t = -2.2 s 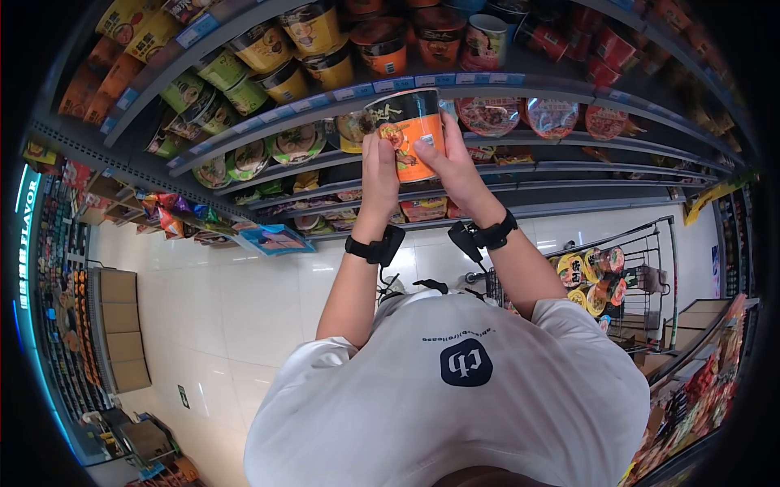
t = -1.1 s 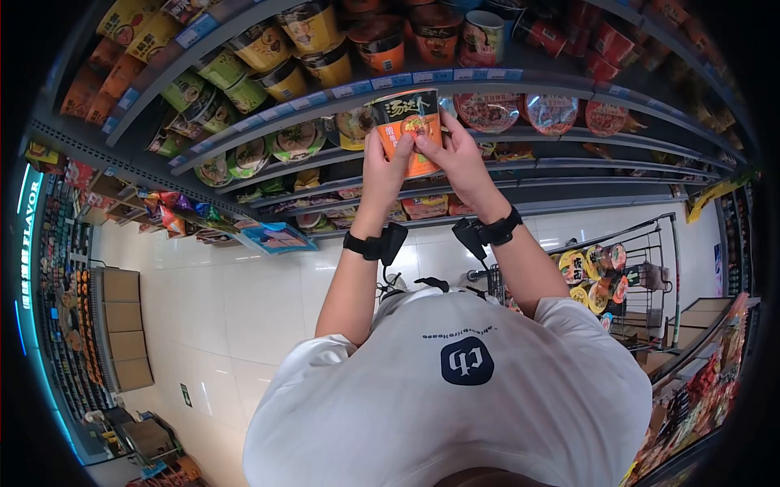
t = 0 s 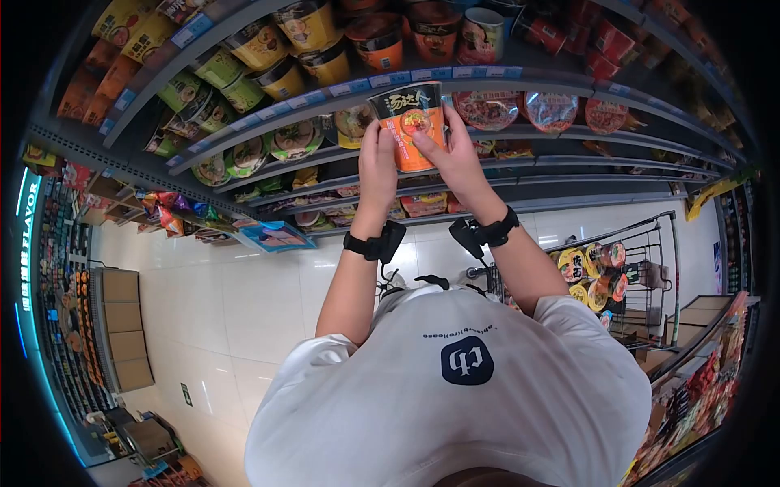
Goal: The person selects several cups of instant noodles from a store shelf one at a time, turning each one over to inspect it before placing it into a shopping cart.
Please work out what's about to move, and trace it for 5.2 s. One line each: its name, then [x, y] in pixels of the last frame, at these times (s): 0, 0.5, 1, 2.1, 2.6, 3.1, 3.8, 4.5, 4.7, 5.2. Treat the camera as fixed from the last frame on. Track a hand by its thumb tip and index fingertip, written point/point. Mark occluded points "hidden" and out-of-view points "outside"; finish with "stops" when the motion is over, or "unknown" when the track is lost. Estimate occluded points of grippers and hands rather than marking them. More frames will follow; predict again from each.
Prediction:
orange and black noodle cup: [411, 127] [414, 135] [419, 137] [444, 133] [511, 186] [553, 233] [532, 287] [554, 257] [555, 261] [555, 263]
left hand: [384, 129]/[393, 120] [373, 122]/[376, 116] [381, 125]/[407, 141] [392, 117]/[432, 146] [510, 152]/[520, 195] [610, 250]/[602, 250] [579, 295]/[592, 290] [591, 264]/[594, 255] [589, 264]/[591, 254] [586, 262]/[587, 249]
right hand: [420, 133]/[430, 102] [440, 117]/[444, 100] [449, 112]/[430, 122] [436, 152]/[437, 98] [521, 203]/[547, 166] [608, 276]/[625, 266] [578, 299]/[596, 310] [595, 264]/[612, 271] [594, 264]/[610, 270] [587, 260]/[604, 273]

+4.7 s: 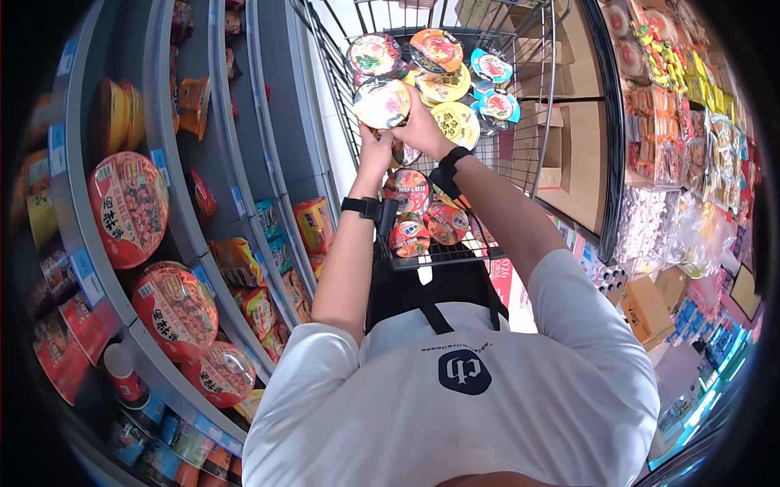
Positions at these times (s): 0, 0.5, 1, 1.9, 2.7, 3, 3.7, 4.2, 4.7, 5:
wire shopping cart: [436, 119] [436, 119] [436, 119] [431, 129] [437, 153] [438, 159] [445, 285] stops
left hand: [391, 130]/[372, 114] [388, 148]/[364, 129] [346, 256]/[342, 244] [388, 373]/[389, 367] [427, 392]/[429, 386] [445, 388]/[446, 381] [359, 467]/[353, 462] outside outside outside
right hand: [391, 127]/[402, 83] [384, 137]/[408, 92] [464, 238]/[462, 223] [462, 243]/[442, 221] [461, 257]/[460, 250] [465, 263]/[462, 255] [348, 465]/[339, 459] outside outside outside

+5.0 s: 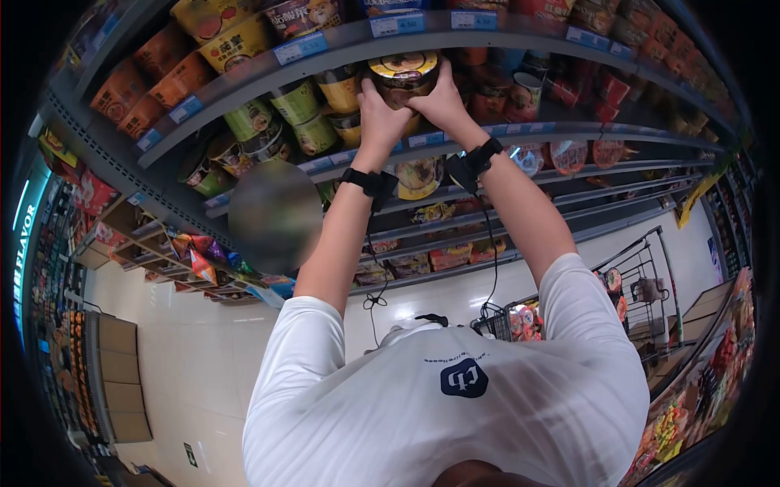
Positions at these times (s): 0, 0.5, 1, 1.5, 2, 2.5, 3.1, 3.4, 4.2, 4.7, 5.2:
yellow and black noodle cup: [405, 78] [410, 87] [412, 156] [453, 186] [476, 194] [480, 202] [486, 197] [523, 200] [559, 254] [559, 265] [554, 277]
left hand: [410, 102]/[376, 83] [416, 114]/[371, 74] [425, 168]/[393, 143] [461, 196]/[438, 184] [476, 205]/[468, 191] [501, 207]/[474, 191] [497, 203]/[489, 189] [519, 198]/[516, 188] [555, 270]/[569, 223] [553, 281]/[577, 224] [570, 269]/[577, 251]
right hand: [397, 96]/[433, 54] [396, 107]/[434, 61] [436, 142]/[433, 124] [493, 180]/[478, 166] [524, 192]/[510, 177] [525, 205]/[523, 185] [531, 206]/[523, 190] [551, 213]/[551, 198] [553, 266]/[592, 245] [556, 266]/[595, 252] [563, 277]/[586, 272]

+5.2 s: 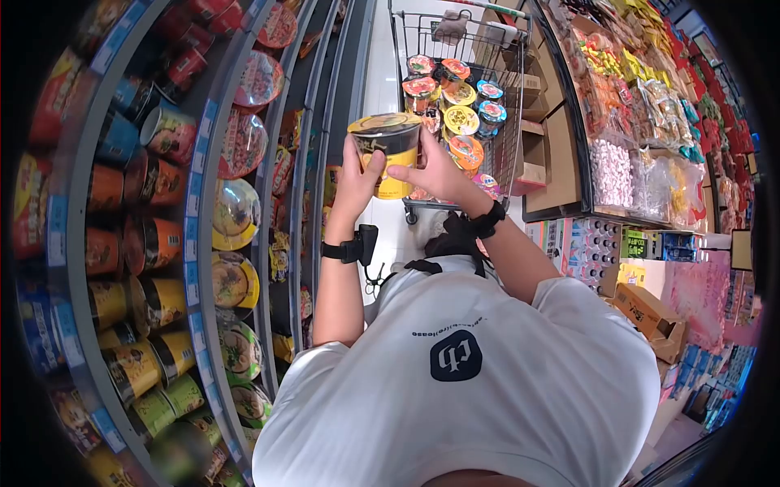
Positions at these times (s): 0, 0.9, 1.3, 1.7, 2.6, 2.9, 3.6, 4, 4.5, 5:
yellow and black noodle cup: [388, 153] [448, 132] [451, 114] [444, 115] [444, 115] [444, 115] [444, 115] [444, 115] [444, 115] hidden
wire shopping cart: [457, 113] [457, 113] [457, 113] [457, 113] [448, 119] [449, 132] [454, 165] [448, 169] [440, 208] [425, 221]
left hand: [385, 153]/[366, 127] [459, 120]/[452, 103] [457, 107]/[446, 91] [453, 112]/[438, 98] [384, 371]/[382, 371] [402, 396]/[402, 394] [441, 390]/[441, 389] [449, 387]/[445, 387] [400, 424]/[401, 421] [299, 485]/[289, 482]
right hand: [392, 170]/[399, 127] [460, 118]/[475, 99] [455, 105]/[468, 87] [464, 113]/[478, 95] [466, 216]/[461, 208] [464, 222]/[462, 201] [471, 252]/[471, 249] [463, 258]/[465, 252] [418, 282]/[421, 275] [262, 454]/[249, 450]

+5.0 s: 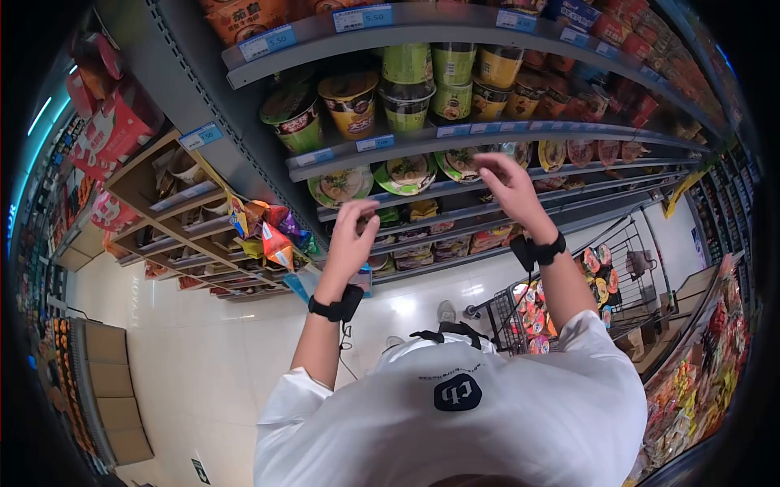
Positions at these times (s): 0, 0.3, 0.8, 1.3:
green noodle cup: [407, 65] [407, 65] [410, 71] [421, 82]
left hand: [377, 217]/[376, 204] [404, 95]/[378, 75] [423, 91]/[382, 70] [435, 109]/[393, 81]
right hand: [484, 170]/[478, 158] [435, 85]/[448, 66] [420, 101]/[446, 65] [432, 122]/[457, 71]

